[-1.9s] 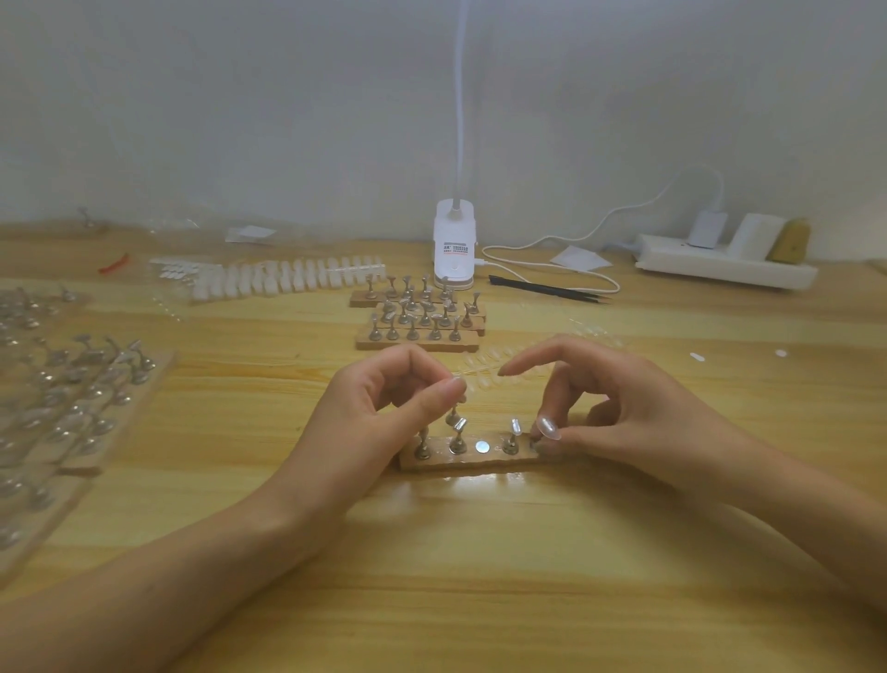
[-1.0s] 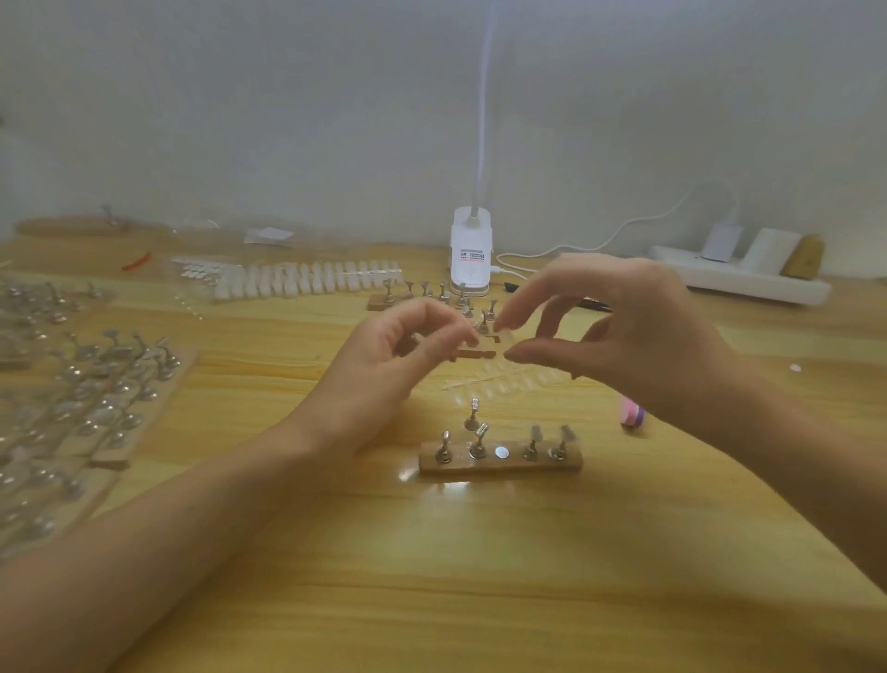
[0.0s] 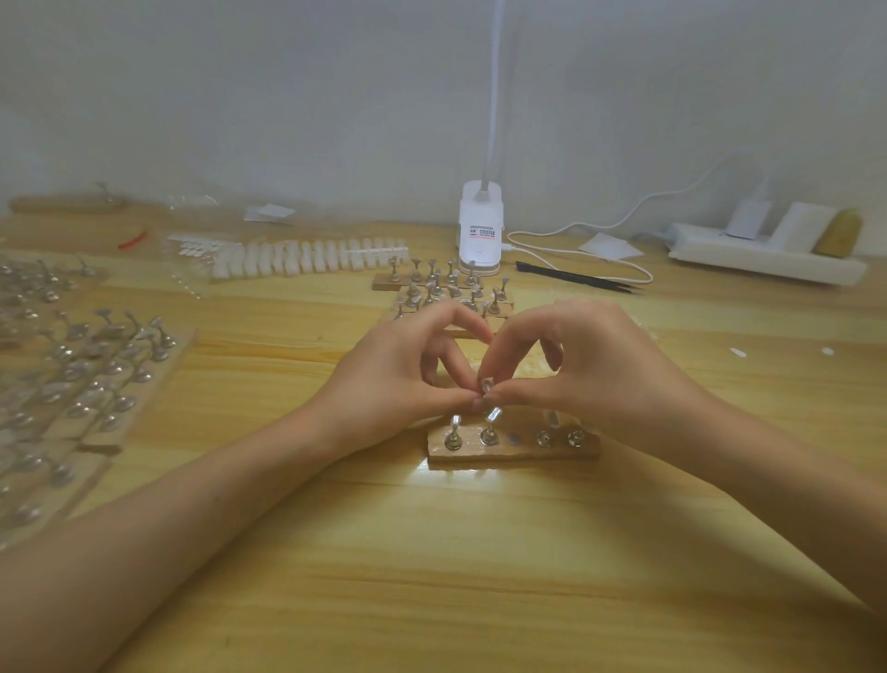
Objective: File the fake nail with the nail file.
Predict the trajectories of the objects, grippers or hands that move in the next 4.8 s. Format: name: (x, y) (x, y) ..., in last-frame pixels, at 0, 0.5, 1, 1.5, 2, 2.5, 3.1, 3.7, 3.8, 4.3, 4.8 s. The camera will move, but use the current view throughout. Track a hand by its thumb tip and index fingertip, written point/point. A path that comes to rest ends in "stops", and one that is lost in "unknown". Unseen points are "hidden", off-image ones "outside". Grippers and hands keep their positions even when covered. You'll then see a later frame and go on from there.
metal nail holder peg: (484, 402) (484, 403) (485, 404) (487, 401) (485, 404) (486, 403) (488, 402) (485, 404) (487, 402) (516, 432) (534, 438)
clear fake nail: (486, 386) (486, 387) (487, 388) (489, 388) (485, 393) (488, 389) (490, 387) (488, 393) (486, 392) (516, 411) (539, 418)
left hand: (492, 398)/(496, 335) (491, 399)/(496, 341) (489, 400)/(490, 343) (493, 406)/(491, 341) (500, 402)/(498, 339) (494, 404)/(491, 346) (496, 404)/(493, 345) (490, 407)/(490, 345) (490, 404)/(490, 341) (498, 368)/(485, 319) (511, 473)/(513, 368)
right hand: (480, 400)/(486, 382) (480, 401)/(481, 386) (480, 400)/(487, 389) (504, 380)/(496, 349) (482, 400)/(486, 391) (478, 400)/(486, 387) (479, 399)/(482, 383) (483, 400)/(487, 387) (482, 400)/(485, 386) (499, 426)/(511, 405) (543, 337)/(531, 331)

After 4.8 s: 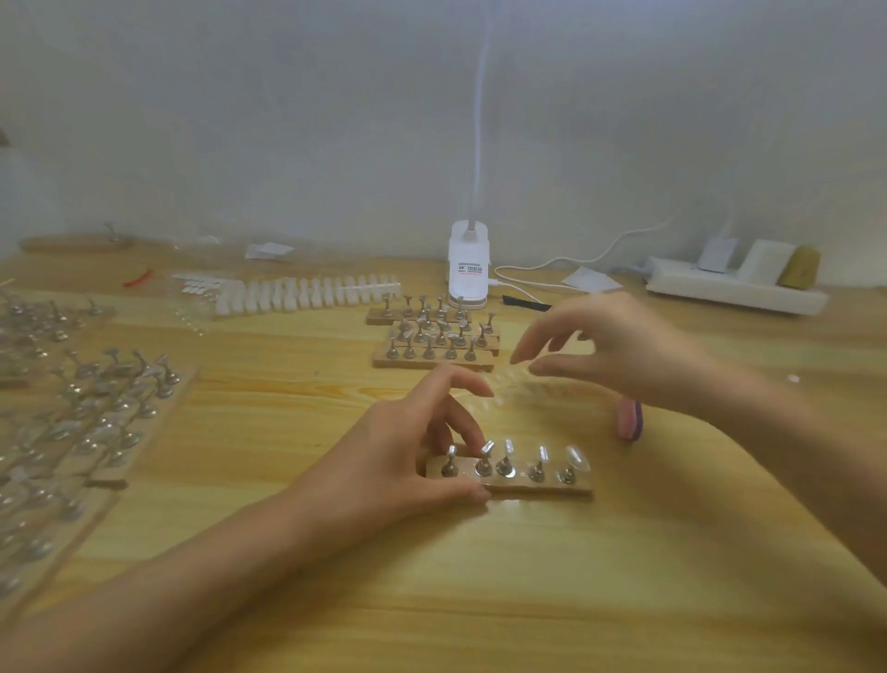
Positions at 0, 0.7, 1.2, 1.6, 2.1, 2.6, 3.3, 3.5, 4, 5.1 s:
pink and purple nail buffer: (629, 419) (629, 419) (629, 419) (629, 419) (629, 419) (643, 445) (532, 371) (532, 375) (538, 369) (529, 376)
wooden nail stand base: (509, 477) (508, 479) (508, 479) (508, 479) (508, 479) (512, 485) (521, 493) stops
clear fake nail: hidden (495, 394) (518, 364) (482, 366) (439, 320) (503, 410) (512, 357) (511, 362) (513, 352) (514, 362)
left hand: (496, 501)/(496, 402) (427, 433)/(471, 414) (443, 396)/(485, 376) (480, 365)/(477, 342) (441, 322)/(431, 324) (508, 412)/(493, 422) (523, 364)/(506, 365) (523, 367)/(501, 370) (519, 360)/(503, 361) (522, 366)/(508, 368)
right hand: (526, 370)/(514, 365) (496, 397)/(499, 384) (516, 353)/(526, 356) (483, 367)/(479, 371) (613, 405)/(576, 391) (637, 467)/(621, 439) (527, 366)/(516, 351) (533, 362)/(524, 361) (535, 356)/(531, 350) (534, 355)/(531, 350)

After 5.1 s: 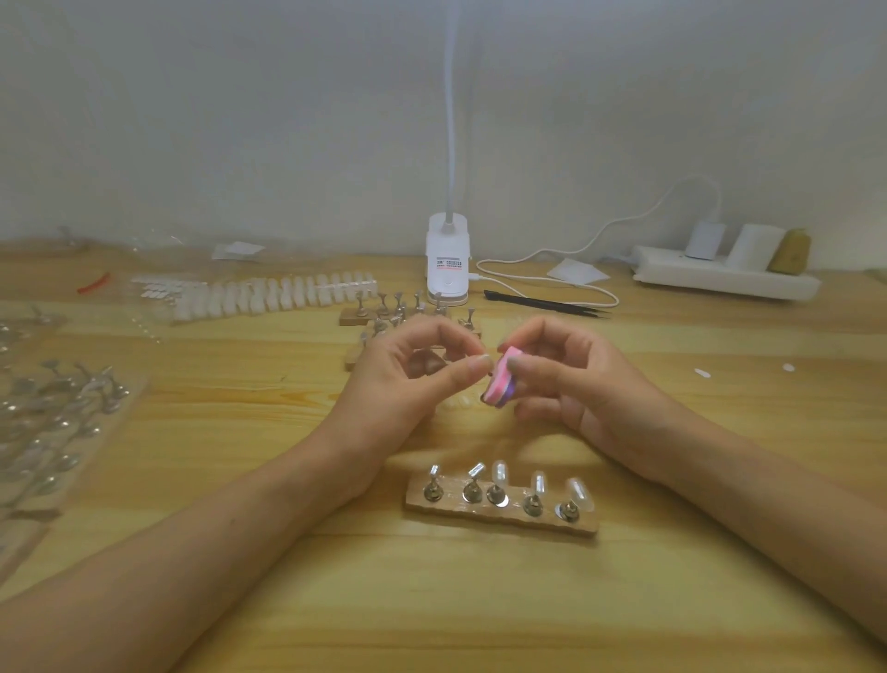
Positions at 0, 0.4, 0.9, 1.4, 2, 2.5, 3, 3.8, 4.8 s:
pink and purple nail buffer: (502, 377) (521, 345) (515, 350) (509, 351) (513, 345) (502, 369) (507, 371) (516, 370) (506, 387)
clear fake nail: (491, 361) (499, 364) (492, 360) (486, 355) (489, 356) (489, 360) (493, 365) (502, 376) (497, 366)
left hand: (499, 365)/(484, 367) (499, 370)/(488, 369) (497, 362)/(482, 368) (500, 360)/(478, 365) (489, 360)/(477, 364) (493, 363)/(481, 370) (502, 368)/(485, 373) (508, 383)/(499, 383) (501, 365)/(489, 372)
right hand: (512, 352)/(510, 347) (532, 329)/(532, 329) (530, 339)/(527, 333) (521, 341)/(525, 330) (529, 340)/(531, 330) (517, 354)/(518, 343) (512, 351)/(516, 348) (517, 349)/(520, 347) (510, 365)/(513, 347)

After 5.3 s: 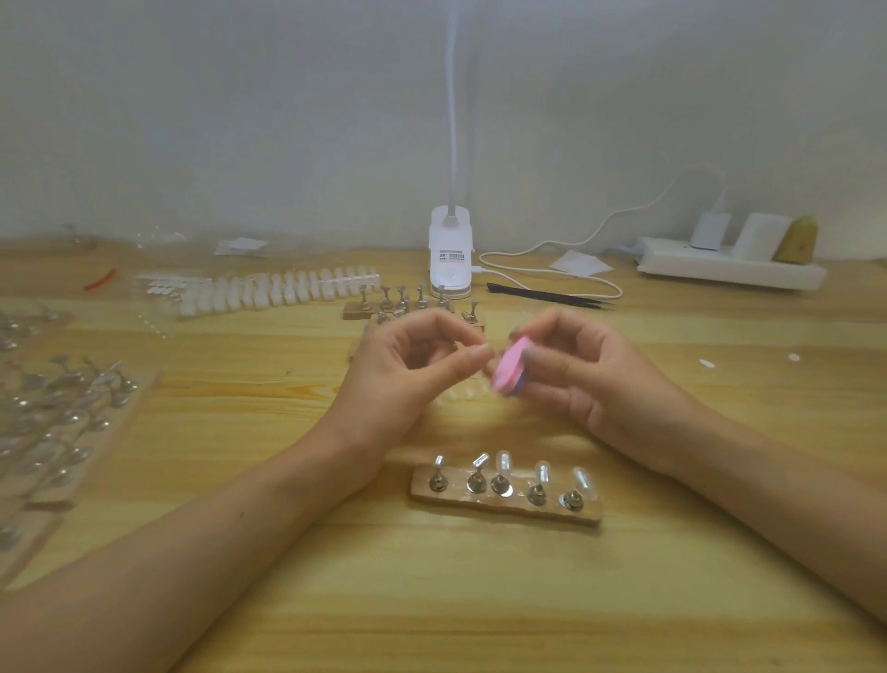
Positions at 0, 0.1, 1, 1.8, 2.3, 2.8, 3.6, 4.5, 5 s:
pink and purple nail buffer: (511, 366) (509, 362) (541, 328) (537, 386) stops
clear fake nail: (491, 348) (494, 352) (511, 373) (497, 361) (505, 378) (518, 387) (478, 455) (473, 460) (488, 452)
left hand: (500, 356)/(492, 361) (499, 361)/(491, 365) (510, 369)/(503, 372) (501, 364)/(488, 374) (504, 379)/(503, 385) (475, 512)/(507, 426) (495, 472)/(494, 406) (489, 475)/(498, 394) (477, 485)/(490, 366)
right hand: (523, 344)/(517, 334) (518, 346)/(515, 335) (547, 313)/(546, 309) (527, 362)/(516, 325) (501, 390)/(499, 371) (518, 403)/(523, 380) (470, 481)/(477, 450) (459, 489)/(477, 462) (551, 491)/(482, 397)

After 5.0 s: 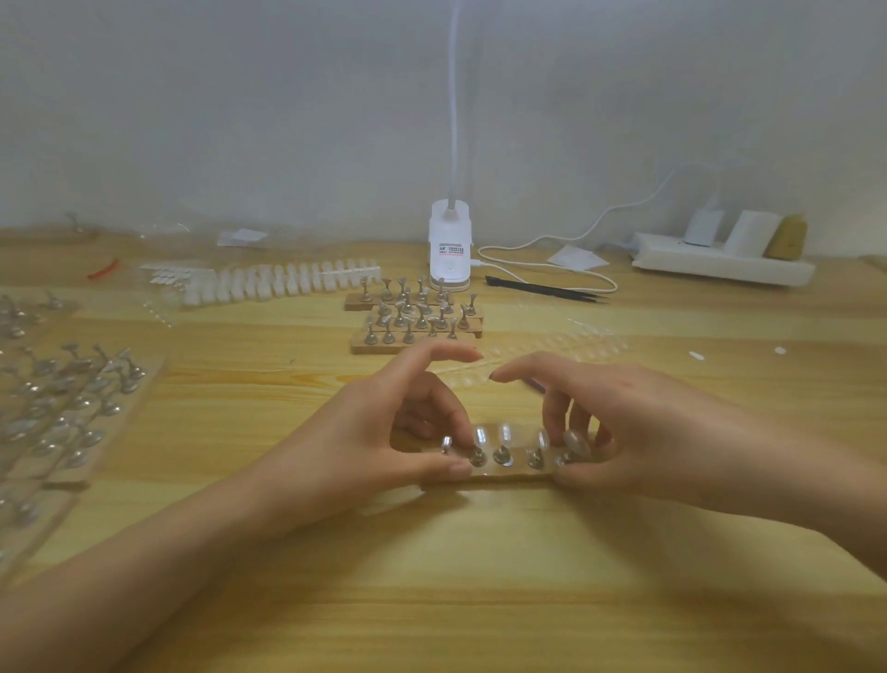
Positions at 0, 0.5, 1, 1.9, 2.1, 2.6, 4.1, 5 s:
pink and purple nail buffer: (535, 384) (535, 384) (535, 384) (535, 384) (535, 384) (535, 384) (518, 345) (532, 348)
clear fake nail: hidden hidden hidden (498, 361) (499, 362) (513, 328) (497, 342) (500, 346)
left hand: (476, 468)/(489, 355) (461, 460)/(484, 364) (455, 468)/(482, 359) (445, 403)/(481, 369) (451, 400)/(478, 367) (453, 400)/(473, 349) (497, 343)/(484, 345) (502, 351)/(496, 350)
right hand: (546, 475)/(481, 385) (533, 484)/(493, 395) (504, 455)/(507, 439) (496, 366)/(495, 355) (498, 367)/(502, 357) (512, 329)/(522, 328) (520, 348)/(512, 328) (526, 341)/(525, 337)

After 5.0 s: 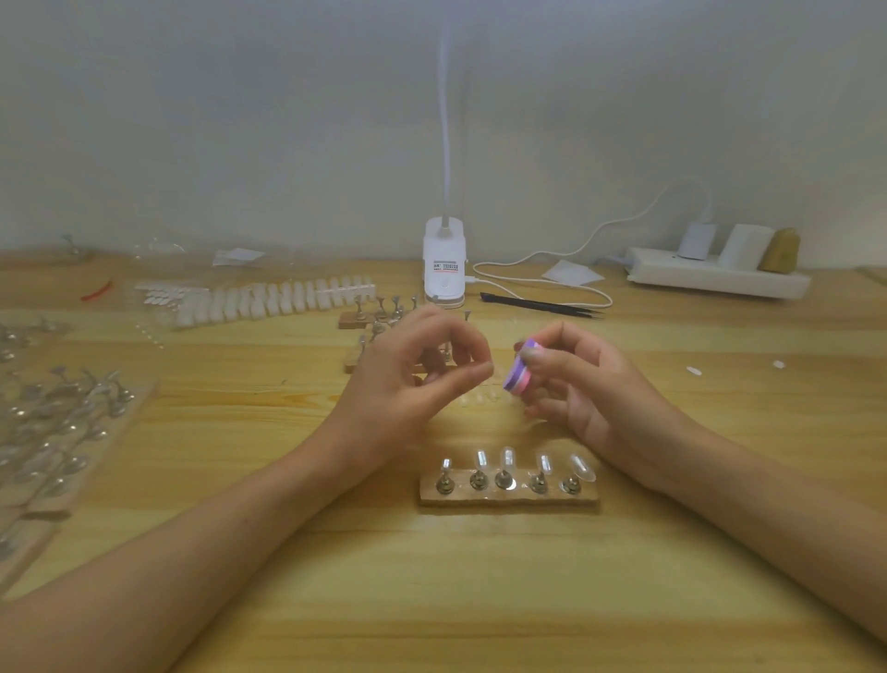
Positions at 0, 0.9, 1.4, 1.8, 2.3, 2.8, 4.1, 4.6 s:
pink and purple nail buffer: (523, 368) (521, 363) (515, 359) (508, 384) (501, 374) (519, 359) (503, 371) (495, 384)

